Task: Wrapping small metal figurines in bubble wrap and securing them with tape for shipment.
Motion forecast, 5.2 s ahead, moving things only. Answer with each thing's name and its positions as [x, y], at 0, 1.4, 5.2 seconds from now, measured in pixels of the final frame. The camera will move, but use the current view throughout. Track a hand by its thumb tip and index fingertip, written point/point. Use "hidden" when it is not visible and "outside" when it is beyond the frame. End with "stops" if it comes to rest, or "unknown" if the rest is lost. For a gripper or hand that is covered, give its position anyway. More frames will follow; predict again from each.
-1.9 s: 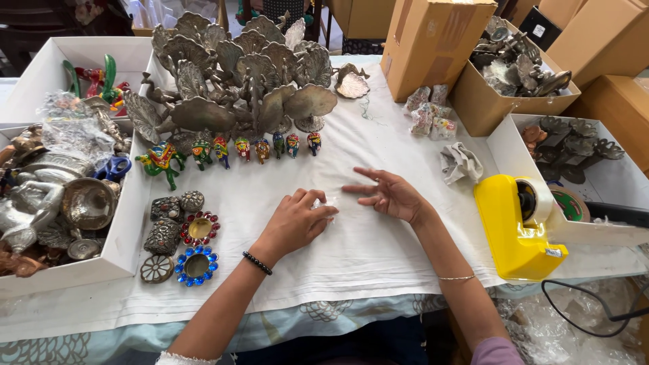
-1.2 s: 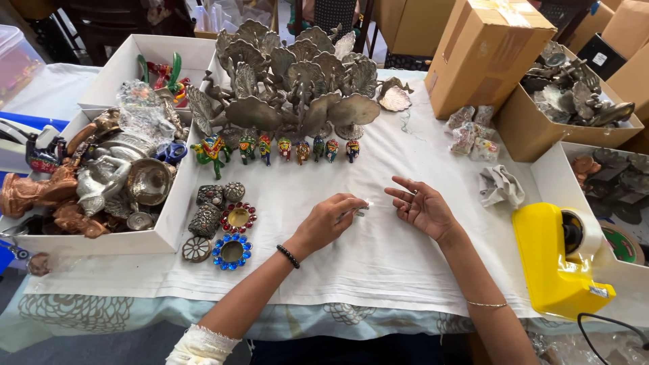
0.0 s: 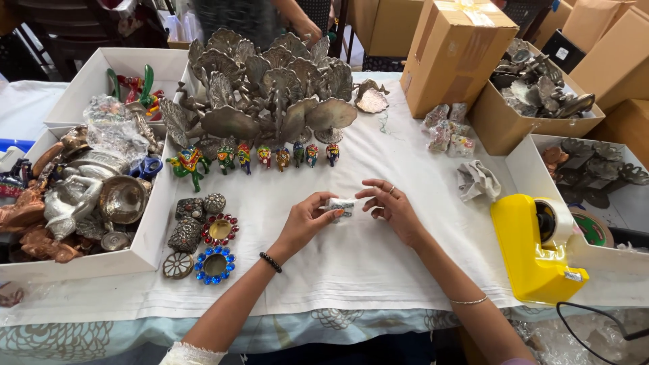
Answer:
left hand: [338, 213]/[336, 199] [328, 223]/[322, 204] [335, 219]/[339, 193]
right hand: [376, 190]/[365, 184] [347, 214]/[343, 202] unknown

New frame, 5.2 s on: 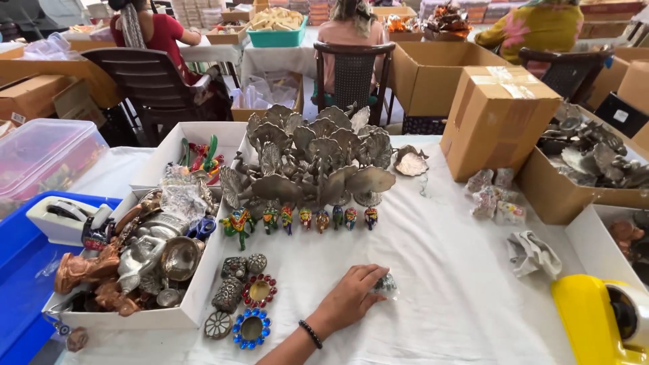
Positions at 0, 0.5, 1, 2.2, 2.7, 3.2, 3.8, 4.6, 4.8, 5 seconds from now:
small bubble-wrapped green elephant figurine: [384, 284] [370, 255] [359, 266] [374, 272] [439, 189] [437, 179] [430, 178] [448, 179] stops
left hand: [381, 297]/[385, 268] [368, 268]/[369, 246] [367, 278]/[354, 248] [356, 272]/[358, 269] [436, 184]/[433, 181] [427, 174]/[419, 169] [421, 173]/[419, 171] [413, 279]/[420, 265] [396, 283]/[398, 263] [356, 242]/[349, 226]

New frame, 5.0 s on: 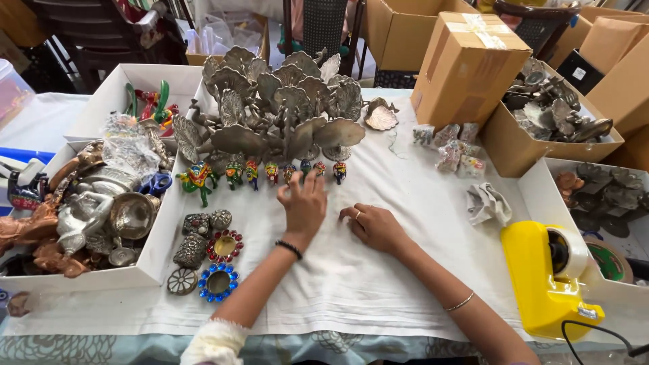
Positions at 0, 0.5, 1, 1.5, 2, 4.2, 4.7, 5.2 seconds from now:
dark blue painted elephant figurine: [339, 171] [335, 176] [375, 190] [389, 217] [387, 223] [373, 249] [294, 242] [294, 242]
clear bubble wrap sheet: [129, 149] [129, 149] [129, 149] [129, 149] [129, 149] [129, 149] [129, 149] [109, 150]
left hand: [328, 191]/[322, 175] [329, 181]/[327, 168] [373, 190]/[367, 179] [375, 221]/[373, 215] [372, 229]/[371, 224] [387, 261]/[388, 240] [290, 201]/[282, 196] [180, 166]/[149, 166]
right hand: [350, 223]/[343, 218] [347, 227]/[339, 222] [355, 234]/[348, 228] [553, 235]/[549, 223] [578, 245]/[575, 231] unknown

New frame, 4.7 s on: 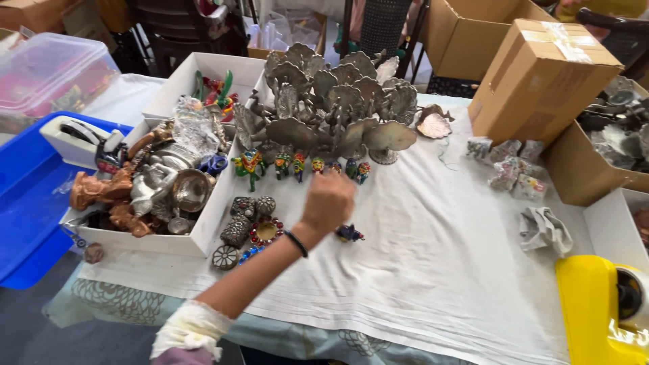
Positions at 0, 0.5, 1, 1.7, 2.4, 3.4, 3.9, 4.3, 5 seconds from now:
dark blue painted elephant figurine: [350, 234] [350, 234] [350, 234] [350, 234] [350, 234] [369, 240] [420, 227] [410, 244] [403, 260]
clear bubble wrap sheet: [195, 124] [190, 127] [206, 121] [372, 212] [417, 225] [369, 182] [371, 212] [375, 223] [376, 225]
left hand: [346, 194]/[338, 188] [247, 149]/[221, 146] [254, 142]/[249, 133] [373, 229]/[385, 220] [388, 256]/[407, 250] [371, 225]/[385, 197] [351, 217]/[367, 180] [351, 220]/[379, 193] [353, 215]/[375, 193]

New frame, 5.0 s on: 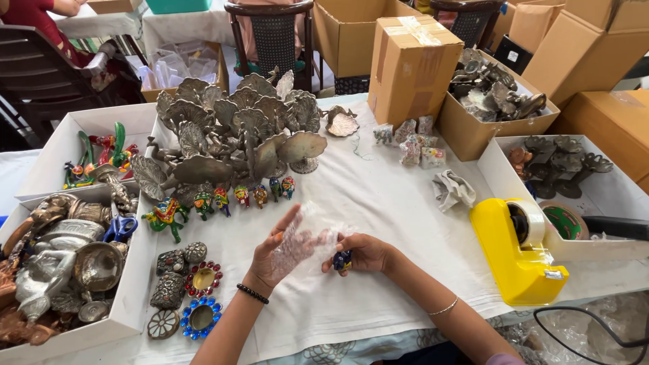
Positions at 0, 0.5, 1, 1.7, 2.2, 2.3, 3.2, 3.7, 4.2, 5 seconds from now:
dark blue painted elephant figurine: [342, 261] [370, 212] [381, 204] [334, 234] [330, 232] [330, 234] [319, 239] [323, 239] stops
clear bubble wrap sheet: [307, 236] [324, 209] [333, 225] [315, 235] [324, 244] [325, 246] [325, 254] [325, 245] [328, 235] [324, 237]
left hand: [281, 235]/[297, 206] [308, 230]/[290, 197] [314, 242]/[290, 211] [334, 269]/[338, 247] [321, 255]/[316, 241] [324, 260]/[313, 232] [322, 265]/[311, 225] [330, 296]/[324, 272] [319, 244]/[320, 238] [312, 245]/[309, 236]
right hand: [339, 244]/[326, 245] [367, 196]/[359, 191] [388, 189]/[378, 187] [344, 241]/[345, 245] [336, 243]/[326, 216] [336, 246]/[324, 218] [335, 244]/[322, 225] [337, 241]/[325, 230] [340, 231]/[325, 233] [333, 234]/[332, 229]

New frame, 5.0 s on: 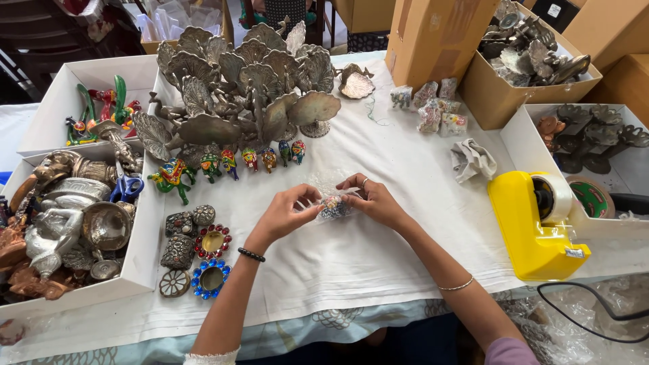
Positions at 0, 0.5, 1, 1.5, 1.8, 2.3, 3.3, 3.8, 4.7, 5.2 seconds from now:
dark blue painted elephant figurine: [334, 207] [340, 206] [345, 209] [341, 208] [341, 207] [344, 207] [347, 211] stops
clear bubble wrap sheet: [334, 200] [338, 198] [345, 200] [346, 201] [349, 199] [349, 206] [346, 210] [336, 208] [341, 210] [341, 212]
left hand: [321, 208]/[318, 198] [330, 210]/[329, 200] [332, 215]/[337, 202] [332, 214]/[333, 200] [332, 215]/[334, 200] [332, 213]/[332, 201] [335, 219]/[338, 212] [334, 224]/[335, 218] stops
right hand: [343, 197]/[342, 192] [347, 196]/[344, 189] [352, 179]/[346, 177] [353, 183]/[357, 175] [357, 187]/[354, 182] [360, 197]/[362, 192] [415, 205]/[412, 200] [587, 236]/[585, 239] [584, 249]/[605, 245] [582, 267]/[588, 259]

